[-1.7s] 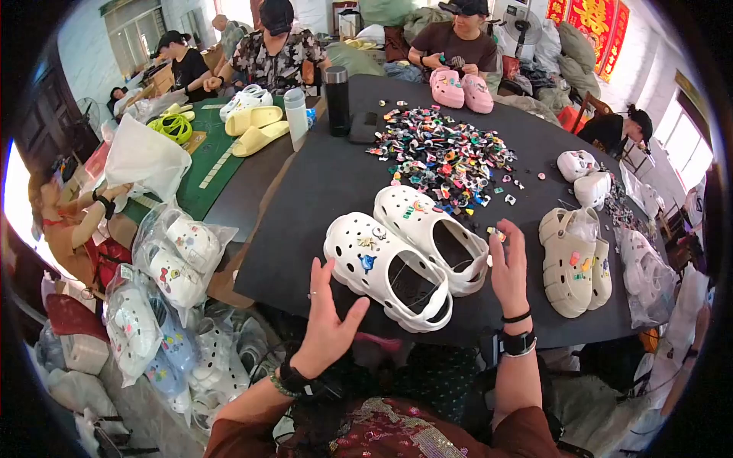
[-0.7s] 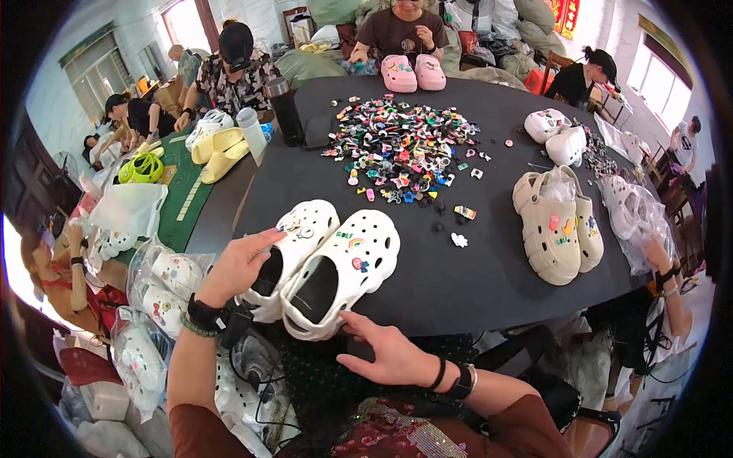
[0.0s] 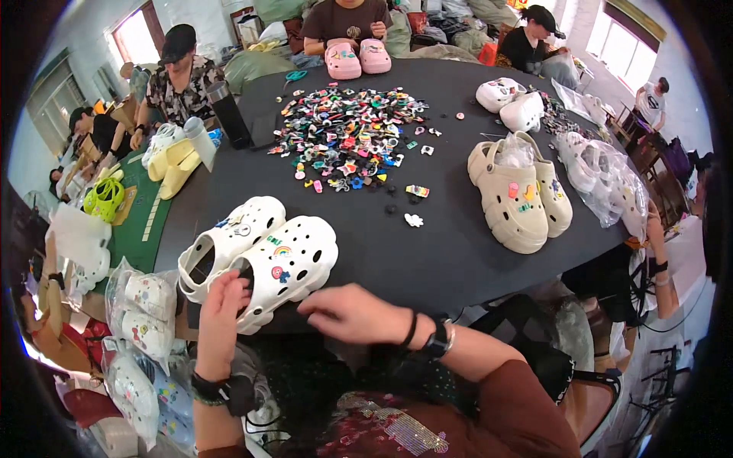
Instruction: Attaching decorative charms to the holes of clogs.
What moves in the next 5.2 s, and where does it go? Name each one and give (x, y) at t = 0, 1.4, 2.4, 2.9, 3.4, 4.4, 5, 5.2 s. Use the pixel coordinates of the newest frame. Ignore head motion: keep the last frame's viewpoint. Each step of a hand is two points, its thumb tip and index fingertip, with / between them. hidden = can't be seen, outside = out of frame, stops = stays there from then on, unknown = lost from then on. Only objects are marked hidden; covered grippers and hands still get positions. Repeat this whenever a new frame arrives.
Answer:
left hand: (236, 284)/(240, 275) (282, 273)/(287, 263) (288, 276)/(296, 265) (291, 282)/(296, 265) (299, 294)/(296, 269) (294, 285)/(295, 257) stops
right hand: (313, 321)/(302, 310) (388, 180)/(392, 174) (316, 250)/(311, 238) (323, 256)/(295, 226) (326, 259)/(288, 223) (319, 261)/(293, 233) (314, 249)/(315, 244) (312, 248)/(308, 237)

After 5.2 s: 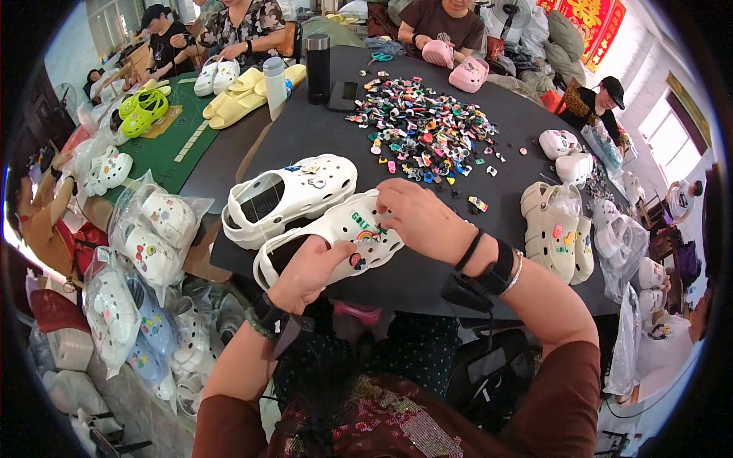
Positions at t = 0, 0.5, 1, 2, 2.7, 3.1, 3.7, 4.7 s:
white clog with rainbow charm: (332, 237) (329, 236) (328, 239) (335, 238) (332, 236) (335, 238) (346, 230) (330, 238)
left hand: (354, 247)/(360, 226) (357, 249)/(363, 228) (357, 251)/(364, 228) (358, 259)/(363, 236) (355, 251)/(359, 228) (352, 238)/(356, 227) (341, 231)/(334, 228) (285, 243)/(265, 226)
right hand: (384, 222)/(385, 210) (386, 228)/(388, 221) (386, 228)/(386, 221) (390, 235)/(384, 195) (386, 231)/(379, 196) (381, 233)/(387, 218) (365, 234)/(368, 229) (441, 247)/(441, 235)

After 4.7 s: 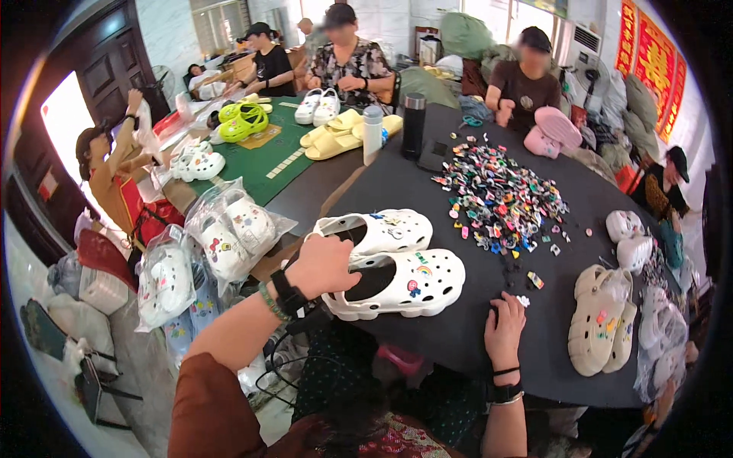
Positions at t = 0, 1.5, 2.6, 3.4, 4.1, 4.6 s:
white clog with blue and silver charms: (376, 232) (281, 169) (285, 175) stops
white clog with rainbow charm: (395, 283) (315, 188) (315, 150) stops
beige clog with popcorn and banana charms: (596, 321) (596, 321) (596, 321) (596, 321) (591, 317) (573, 312)
beige clog with blue flower charm: (624, 330) (624, 330) (624, 330) (624, 330) (624, 294) (608, 256)
green lettered charm: (602, 335) (602, 335) (602, 335) (602, 335) (602, 335) (586, 339)
left hand: (354, 277)/(340, 258) (283, 199)/(263, 202) (367, 262)/(360, 243) stops
right hand: (492, 313)/(495, 303) (494, 320)/(497, 309) (480, 308)/(484, 297) (506, 307)/(507, 298) (599, 321)/(614, 293) (590, 328)/(599, 301)

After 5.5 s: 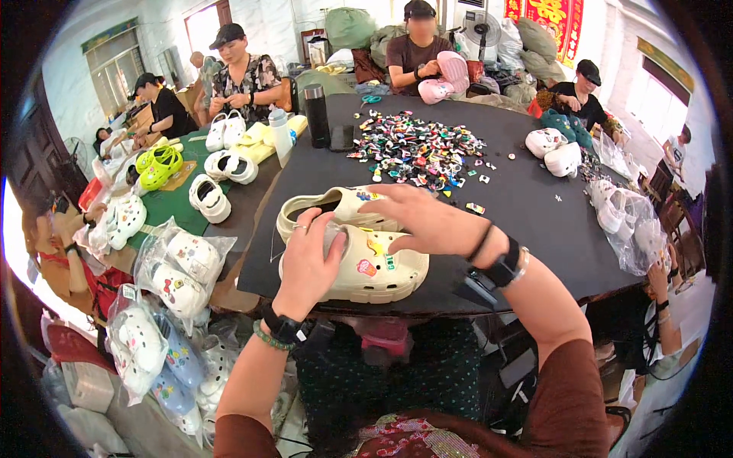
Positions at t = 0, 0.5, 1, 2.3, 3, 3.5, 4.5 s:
beige clog with blue flower charm: (341, 208) (358, 205) (367, 206) stops
green lettered charm: (389, 262) (392, 243) (392, 243) hidden hidden hidden hidden
left hand: (334, 237)/(326, 215) (349, 212)/(335, 215) (361, 206)/(345, 215) stops
right hand: (396, 251)/(366, 213) (407, 296)/(421, 235) (386, 300)/(396, 245) (372, 273)/(375, 244) (377, 262)/(379, 255) (377, 255)/(379, 254) (379, 263)/(383, 256)

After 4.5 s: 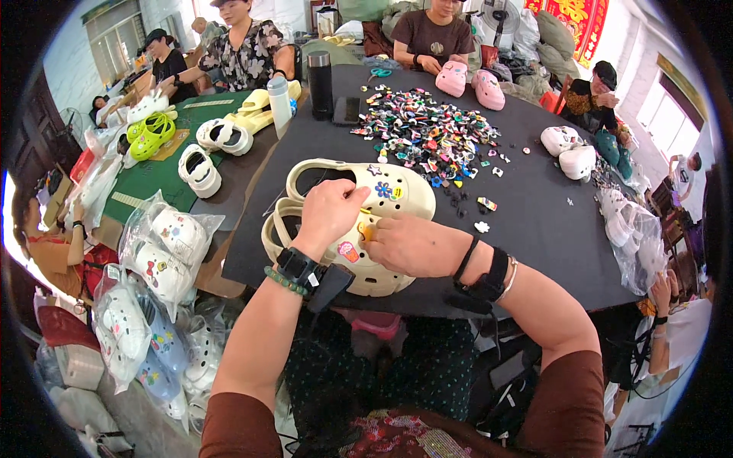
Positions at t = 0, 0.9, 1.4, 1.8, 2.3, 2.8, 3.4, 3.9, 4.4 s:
green lettered charm: hidden (423, 197) (458, 181) hidden hidden hidden hidden hidden hidden
small yellow charm: (397, 192) (397, 192) (397, 192) (397, 192) hidden hidden (470, 186) hidden hidden
left hand: (366, 189)/(348, 201) (366, 190)/(347, 202) (364, 189)/(346, 203) (366, 190)/(349, 204) (367, 190)/(349, 203) (369, 191)/(351, 205) (367, 187)/(350, 202) (348, 186)/(352, 188) (306, 222)/(329, 186)
right hand: (380, 259)/(385, 251) (428, 196)/(430, 211) (464, 180)/(459, 194) (457, 188)/(468, 192) (386, 211)/(401, 190) (397, 194)/(404, 191) (470, 185)/(471, 195) (468, 247)/(474, 224) (463, 248)/(464, 236)

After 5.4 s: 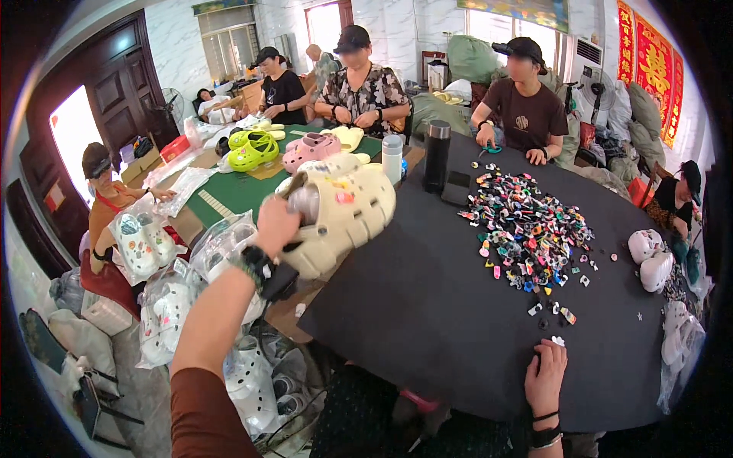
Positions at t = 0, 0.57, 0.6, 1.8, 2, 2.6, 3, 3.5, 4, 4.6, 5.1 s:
beige clog with popcorn and banana charms: (338, 218) (350, 174) (352, 173) (351, 184) stops
beige clog with blue flower charm: (326, 175) (277, 176) (276, 177) (283, 180) stops
clear plastic bag: (142, 240) (142, 240) (142, 240) (207, 233) (370, 239) (471, 350) (461, 347) (453, 334) (466, 345) (451, 347) (433, 369)
white clog with orange star charm: (155, 238) (155, 238) (155, 238) (223, 198) (372, 199) (464, 305) (452, 303) (445, 300) (465, 316) (506, 336) (496, 360)
white clog with green charm: (133, 246) (133, 246) (133, 246) (208, 262) (344, 274) (443, 363) (435, 359) (433, 356) (449, 382) (475, 405) (473, 429)
left hand: (295, 214)/(287, 214) (301, 227)/(295, 213) (294, 230)/(289, 216) (155, 228)/(162, 221) (273, 224)/(287, 214) (409, 336)/(430, 306) (355, 314)/(351, 289) (356, 316)/(355, 302) (369, 332)/(372, 334) (331, 303)/(337, 306) (342, 314)/(352, 310)
right hand: (537, 360)/(540, 349) (536, 356)/(537, 346) (536, 356)/(537, 346) (535, 353)/(538, 345) (534, 355)/(537, 346) (548, 349)/(551, 345) (514, 368)/(517, 356) (469, 350)/(479, 318) (495, 365)/(501, 350) (540, 394)/(542, 381) (542, 406)/(547, 394)

